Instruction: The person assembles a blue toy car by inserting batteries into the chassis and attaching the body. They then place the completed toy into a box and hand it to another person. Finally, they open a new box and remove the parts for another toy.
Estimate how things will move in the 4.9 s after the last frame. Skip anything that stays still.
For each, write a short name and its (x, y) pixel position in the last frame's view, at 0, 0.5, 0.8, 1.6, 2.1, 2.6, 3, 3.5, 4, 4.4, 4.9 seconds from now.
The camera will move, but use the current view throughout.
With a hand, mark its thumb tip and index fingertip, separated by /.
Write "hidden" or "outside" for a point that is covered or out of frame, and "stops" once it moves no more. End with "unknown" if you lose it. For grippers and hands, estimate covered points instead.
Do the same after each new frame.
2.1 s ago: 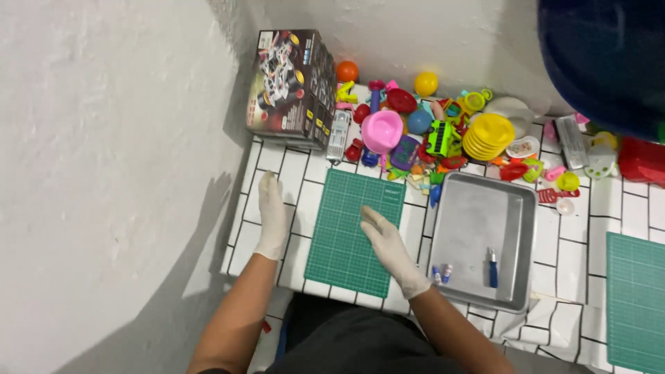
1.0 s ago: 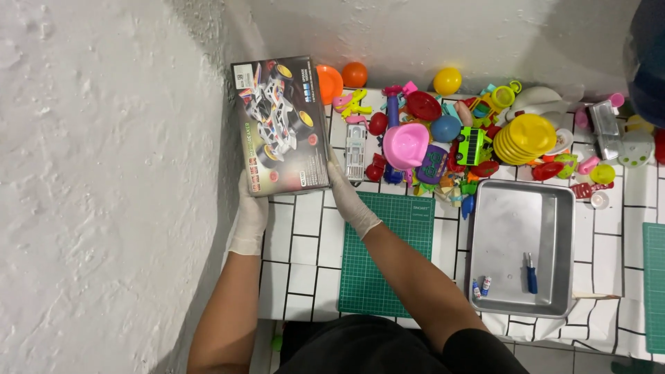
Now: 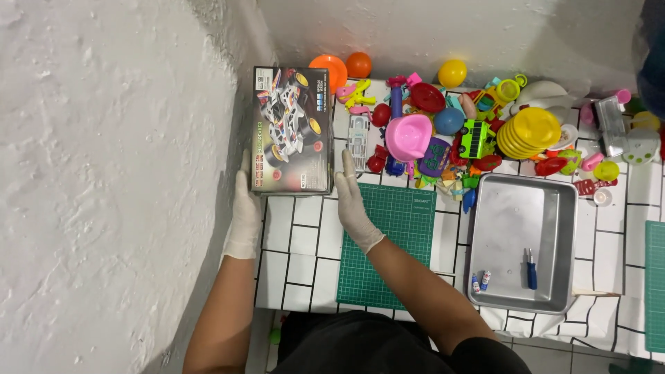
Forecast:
dark red toy car box lid: (292, 130) (296, 173) (326, 257) (314, 257) (311, 261) (304, 272) (286, 280) (305, 257) (307, 251) stops
grey cardboard box base: hidden hidden hidden hidden (325, 322) (345, 319) (478, 294) (525, 242) (513, 245) (535, 277) (382, 301)
stack of toy car boxes: (328, 140) (284, 133) stops
black toy car chassis: hidden hidden hidden hidden hidden (334, 289) (457, 292) (481, 261) stops
yellow plastic parts sprue: hidden hidden hidden hidden hidden (349, 239) (491, 245) (501, 216) (486, 213) stops
white sticker sheet: hidden hidden hidden hidden hidden hidden (451, 258) (522, 241) (496, 258) stops
bunch of small toy car parts: hidden hidden hidden hidden hidden (355, 277) (485, 284) (500, 260) (495, 267) stops
left hand: (244, 167)/(248, 147) (267, 228)/(257, 202) (293, 290)/(289, 261) (294, 282)/(277, 259) (305, 304)/(285, 280) (305, 316)/(277, 287) (277, 321)/(292, 296) (300, 297)/(327, 289) (308, 291)/(335, 283) (315, 289)/(345, 286) (347, 359)/(327, 311)
right hand: (340, 173)/(346, 150) (333, 237)/(345, 196) (349, 309)/(357, 253) (335, 283)/(347, 252) (339, 286)/(349, 258) (373, 297)/(370, 275) (524, 315)/(522, 285) (531, 254)/(550, 241) (518, 259)/(530, 253) (546, 281)/(557, 277) (417, 306)/(423, 285)

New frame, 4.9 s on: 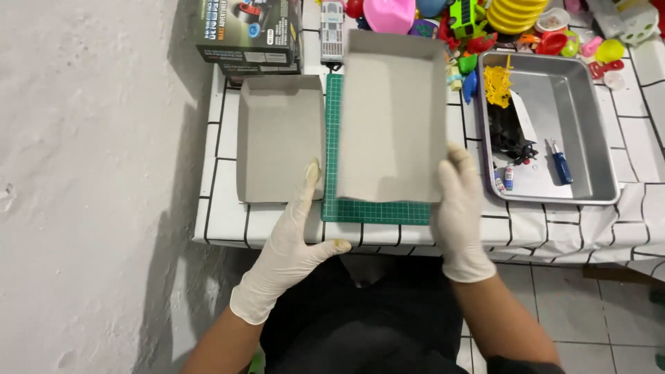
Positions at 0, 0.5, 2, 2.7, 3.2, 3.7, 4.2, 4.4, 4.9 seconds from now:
dark red toy car box lid: (281, 139) (280, 144) (265, 142) (256, 142) stops
grey cardboard box base: (393, 116) (279, 143) (264, 140) (255, 140) stops
black toy car chassis: (503, 127) (503, 127) (500, 124) (535, 112) (549, 98) (592, 99) (397, 129) (382, 136) (383, 133)
left hand: (349, 245)/(311, 167) (254, 206)/(232, 175) (310, 207)/(295, 196) (295, 207)/(285, 193) (352, 194)/(341, 164) (395, 190)/(395, 170) (385, 128)/(380, 112) (371, 136)/(370, 127) (382, 173)/(378, 121)
right hand: (441, 165)/(444, 143) (313, 220)/(327, 161) (498, 122)/(516, 113) (534, 110)/(536, 110) (555, 106)/(554, 92) (578, 112)/(591, 97) (408, 136)/(403, 129) (412, 141)/(388, 128) (387, 178)/(391, 132)

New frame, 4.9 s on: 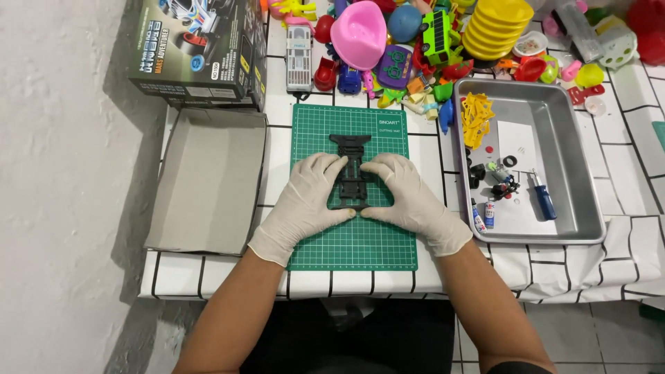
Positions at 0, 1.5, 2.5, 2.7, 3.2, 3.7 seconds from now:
small black toy wheel: (478, 171) (478, 171) hidden hidden hidden (422, 142)
small black toy wheel: (473, 183) (473, 183) (473, 183) (473, 183) (512, 173) (444, 155)
left hand: (352, 215)/(346, 159) (350, 217)/(346, 165) (485, 147)/(483, 147) (465, 143)/(465, 146) (480, 147)/(481, 148) (417, 141)/(422, 131)
right hand: (359, 218)/(362, 168) (353, 212)/(358, 172) (479, 182)/(476, 166) (481, 181)/(477, 165) (507, 182)/(510, 162) (437, 163)/(447, 147)

